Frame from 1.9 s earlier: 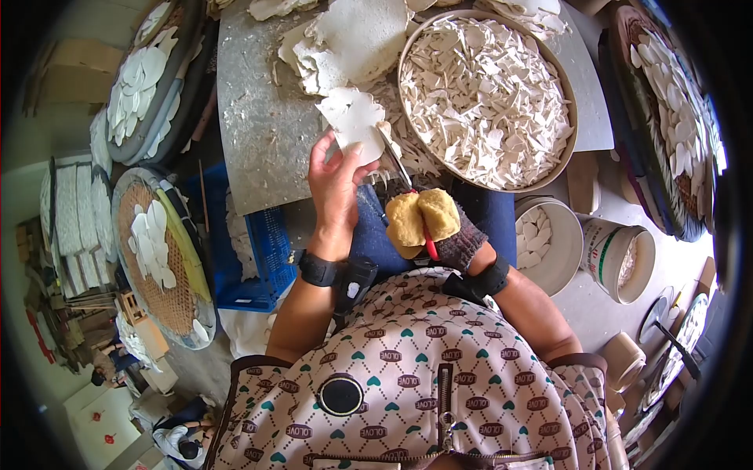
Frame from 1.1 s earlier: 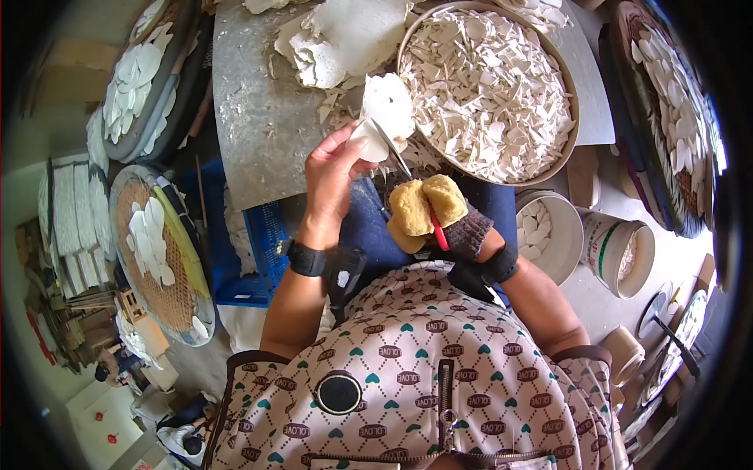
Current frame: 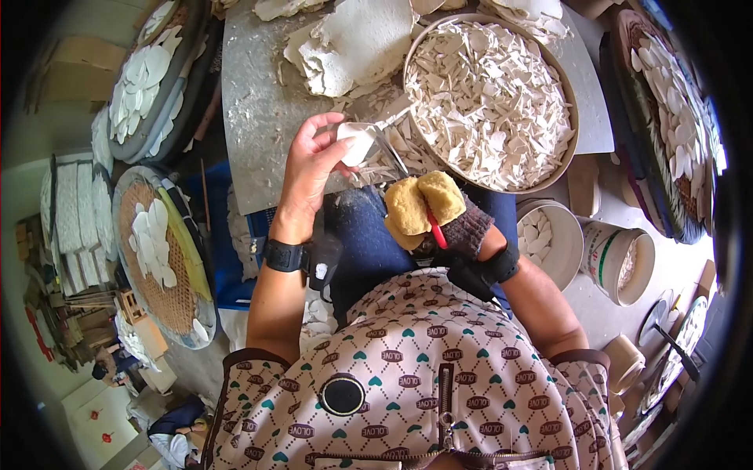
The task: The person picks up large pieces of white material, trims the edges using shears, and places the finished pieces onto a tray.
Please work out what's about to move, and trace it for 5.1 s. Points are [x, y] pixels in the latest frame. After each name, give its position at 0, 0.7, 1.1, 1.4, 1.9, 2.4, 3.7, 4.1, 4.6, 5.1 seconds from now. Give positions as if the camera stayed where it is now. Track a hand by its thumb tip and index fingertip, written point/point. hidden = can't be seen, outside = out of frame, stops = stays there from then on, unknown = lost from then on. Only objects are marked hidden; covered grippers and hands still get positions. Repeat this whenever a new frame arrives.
shears with padded yellow and red handles: [414, 188] [401, 197] [402, 211] [401, 223] [397, 241] [414, 194] [421, 195] [417, 197] [421, 197] [422, 192]
small white piece: [355, 142] [354, 141] [349, 172] hidden hidden hidden hidden hidden hidden hidden
white piece with a dark spot: [382, 106] [382, 106] [382, 106] [382, 106] [386, 112] [347, 146] [374, 163] [362, 158] [370, 138] [381, 144]
left hand: [348, 139]/[341, 121] [349, 146]/[343, 125] [343, 174]/[346, 156] [226, 202]/[215, 184] [373, 121]/[356, 111] [338, 159]/[331, 141] [363, 171]/[359, 146] [359, 163]/[349, 153] [372, 145]/[365, 125] [379, 151]/[370, 126]
right hand: [405, 214]/[400, 208] [399, 219]/[388, 213] [397, 245]/[392, 229] [405, 247]/[397, 240] [389, 265]/[380, 251] [406, 222]/[398, 211] [408, 223]/[402, 211] [404, 234]/[400, 212] [408, 232]/[402, 212] [407, 226]/[403, 210]

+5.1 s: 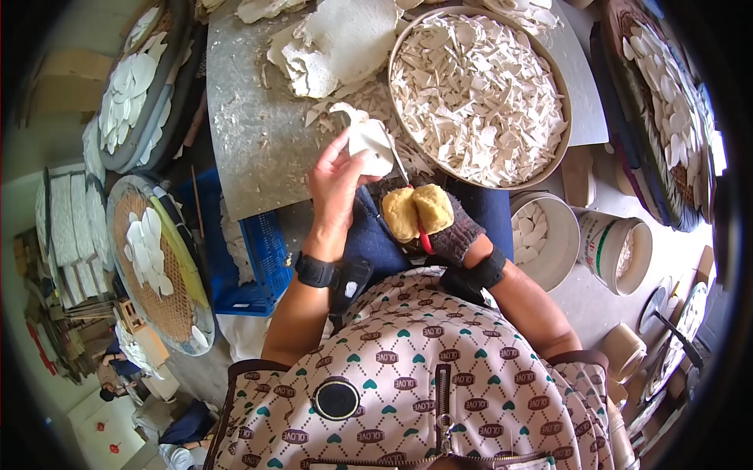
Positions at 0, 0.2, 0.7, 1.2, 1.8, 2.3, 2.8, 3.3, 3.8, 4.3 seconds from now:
shears with padded yellow and red handles: [412, 192] [412, 193] [414, 190] [412, 195] [410, 199] [408, 195] [397, 214] [385, 253] [402, 213] [402, 209]
white piece with a dark spot: [368, 145] [368, 148] [367, 159] [361, 162] [356, 157] [361, 150] [280, 181] hidden hidden hidden
small white shard: hidden hidden hidden hidden hidden hidden hidden hidden [348, 139] [355, 158]
left hand: [365, 152]/[356, 127] [366, 154]/[358, 132] [362, 162]/[352, 138] [352, 157]/[338, 136] [352, 154]/[336, 135] [355, 154]/[341, 132] [276, 189]/[263, 166] [304, 118]/[298, 110] [337, 146]/[338, 140] [352, 157]/[351, 153]
right hand: [398, 227]/[393, 211] [398, 230]/[393, 213] [401, 227]/[396, 208] [401, 229]/[397, 214] [400, 235]/[397, 216] [399, 227]/[389, 218] [394, 239]/[391, 231] [391, 270]/[383, 258] [403, 231]/[392, 225] [393, 248]/[391, 225]

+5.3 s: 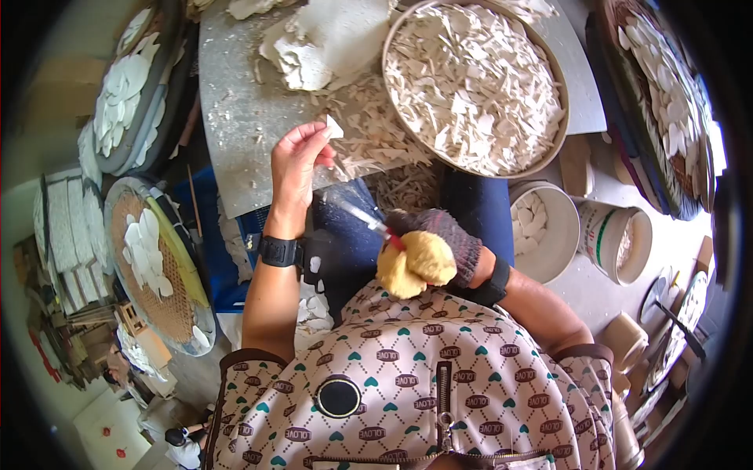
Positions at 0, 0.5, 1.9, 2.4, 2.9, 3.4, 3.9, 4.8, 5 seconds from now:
shears with padded yellow and red handles: [398, 244] [404, 197] [418, 190] [417, 188] [412, 194] [417, 198] [420, 198] [412, 199] [394, 194]
large white sheet: [344, 29] [344, 29] [344, 29] [344, 18] [294, 8] [303, 95] [291, 51] [298, 97] [286, 107]
left hand: [327, 132]/[329, 127] [329, 139]/[330, 130] [386, 121]/[386, 111] [354, 70]/[341, 37] [267, 41]/[266, 31] [275, 118]/[274, 102] [236, 99]/[241, 83] [283, 143]/[280, 137] [259, 155]/[233, 128]
right hand: [398, 257]/[388, 236] [410, 211]/[395, 203] [427, 176]/[420, 184] [420, 192]/[408, 187] [410, 207]/[397, 200] [413, 217]/[405, 205] [414, 215]/[407, 203] [411, 209]/[401, 200] [389, 186]/[369, 183]

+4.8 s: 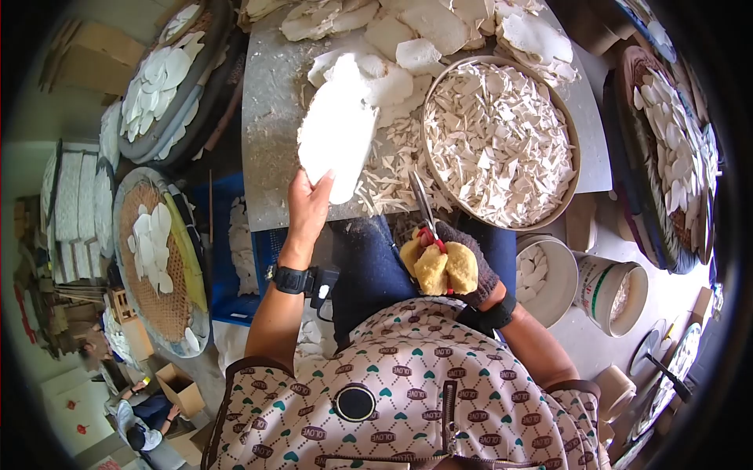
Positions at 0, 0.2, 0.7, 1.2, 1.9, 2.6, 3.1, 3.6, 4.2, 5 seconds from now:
shears with padded yellow and red handles: [434, 241] [426, 235] [421, 204] [440, 221] [437, 220] [432, 224] [427, 229] [424, 233] [423, 234] [419, 244]
large white sheet: [338, 129] [329, 138] [343, 198] [308, 161] [368, 172] [361, 161] [360, 168] [369, 173] [368, 168] [329, 161]
left hand: [324, 172]/[322, 165] [309, 179]/[288, 149] [293, 213]/[294, 184] [296, 198]/[274, 168] [344, 201]/[322, 164] [334, 180]/[312, 138] [333, 184]/[315, 143] [337, 190]/[322, 147] [327, 189]/[326, 157] [289, 143]/[292, 156]
right hand: [432, 249]/[424, 240] [423, 227]/[405, 222] [427, 192]/[413, 172] [448, 231]/[433, 227] [429, 246]/[416, 226] [433, 247]/[420, 233] [438, 243]/[419, 233] [438, 249]/[420, 240] [428, 251]/[417, 244] [450, 250]/[426, 244]

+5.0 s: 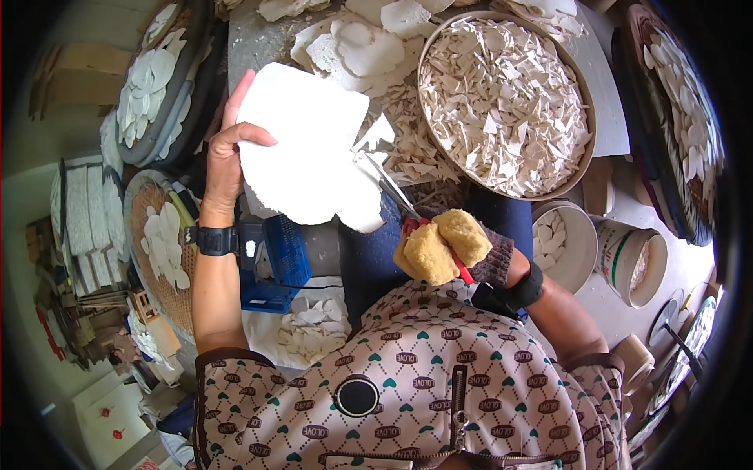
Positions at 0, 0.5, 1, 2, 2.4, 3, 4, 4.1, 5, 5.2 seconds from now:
shears with padded yellow and red handles: [421, 226] [425, 223] [437, 208] [430, 214] [443, 192] [472, 198] [470, 198] [462, 209] [457, 219] [453, 220]
large white sheet: [306, 146] [318, 145] [324, 138] [342, 160] [344, 169] [398, 195] [364, 182] [337, 157] [322, 126] [328, 182]
left hand: [267, 130]/[272, 143] [279, 129]/[282, 135] [293, 165]/[275, 133] [311, 184]/[298, 145] [317, 198]/[297, 150] [373, 227]/[351, 173] [313, 215]/[298, 169] [289, 188]/[271, 158] [284, 161]/[282, 132] [278, 186]/[274, 189]
right hand: [457, 230]/[429, 225] [446, 235]/[428, 231] [440, 229]/[425, 222] [445, 231]/[425, 222] [443, 205]/[434, 202] [454, 229]/[448, 214] [465, 223]/[450, 209] [463, 227]/[446, 217] [454, 249]/[445, 241] [466, 228]/[448, 230]

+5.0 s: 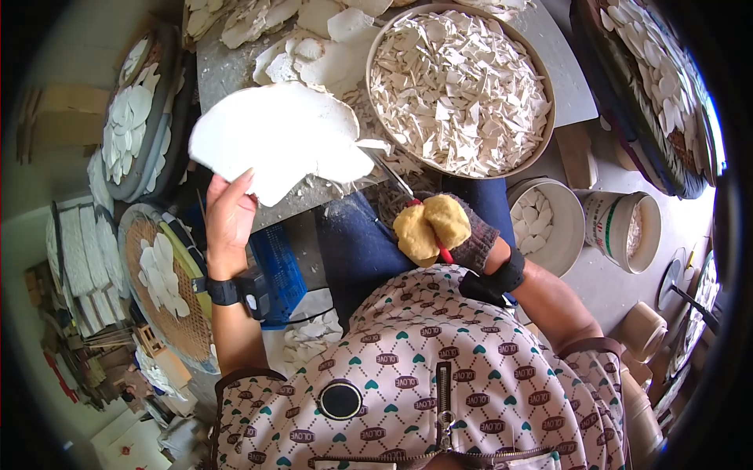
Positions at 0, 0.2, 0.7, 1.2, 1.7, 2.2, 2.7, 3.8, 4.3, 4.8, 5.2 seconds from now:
shears with padded yellow and red handles: [418, 206] [411, 206] [407, 204] [411, 188] [403, 189] [401, 192] [398, 195] [393, 195] [392, 196] [389, 200] [390, 202]
large white sheet: [279, 139] [285, 186] [294, 191] [268, 146] [308, 166] [304, 156] [308, 160] [324, 178] [327, 192] [325, 208] [326, 216]
left hand: [248, 174]/[245, 149] [242, 196]/[239, 199] [257, 201]/[252, 213] [245, 187]/[240, 164] [287, 193]/[282, 171] [287, 178]/[250, 160] [285, 174]/[251, 149] [298, 175]/[281, 140] [303, 182]/[292, 147] [304, 196]/[297, 156] [308, 203]/[305, 160]
right hand: [418, 235]/[410, 229] [425, 213]/[408, 217] [425, 212]/[407, 207] [405, 221]/[396, 209] [398, 218]/[393, 209] [393, 224]/[386, 211] [391, 227]/[381, 217] [386, 227]/[380, 218] [384, 230]/[380, 217] [385, 235]/[381, 222] [386, 237]/[382, 225]

